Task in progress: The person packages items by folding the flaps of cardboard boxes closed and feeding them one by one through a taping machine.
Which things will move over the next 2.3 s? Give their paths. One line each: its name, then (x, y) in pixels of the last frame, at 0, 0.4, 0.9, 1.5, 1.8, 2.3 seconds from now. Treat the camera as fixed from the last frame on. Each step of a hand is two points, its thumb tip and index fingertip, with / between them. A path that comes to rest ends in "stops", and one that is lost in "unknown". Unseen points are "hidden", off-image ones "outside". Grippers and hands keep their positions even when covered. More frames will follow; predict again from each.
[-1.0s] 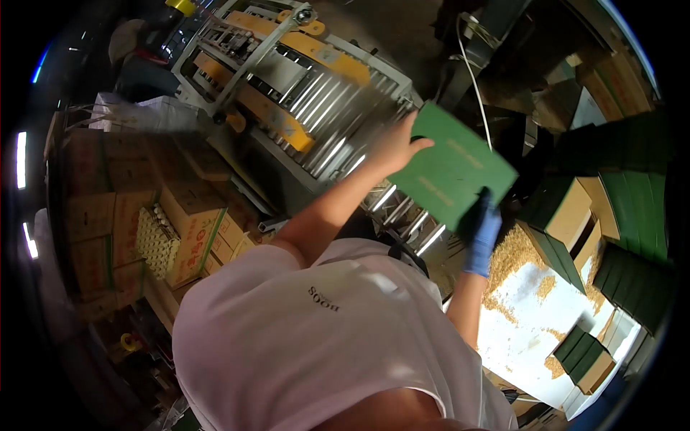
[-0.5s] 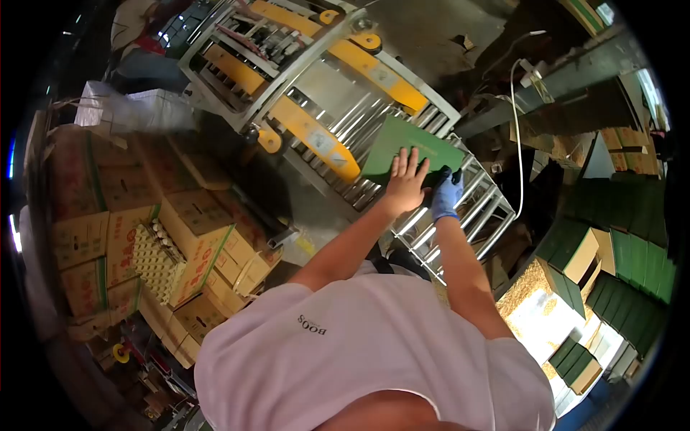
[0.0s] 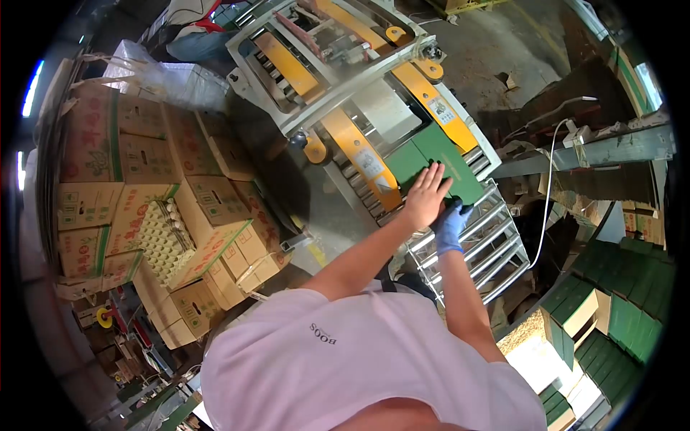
green cardboard box: (433, 170) (479, 168) (512, 229) hidden hidden hidden
left hand: (441, 196)/(451, 177) (442, 202)/(448, 183) (573, 324)/(584, 299) (579, 323)/(610, 301) (583, 323)/(609, 298) (577, 320)/(586, 314)
right hand: (457, 198)/(468, 191) (462, 203)/(455, 201) (560, 381)/(571, 387) (576, 331)/(589, 341) (577, 334)/(588, 341) (591, 345)/(583, 332)

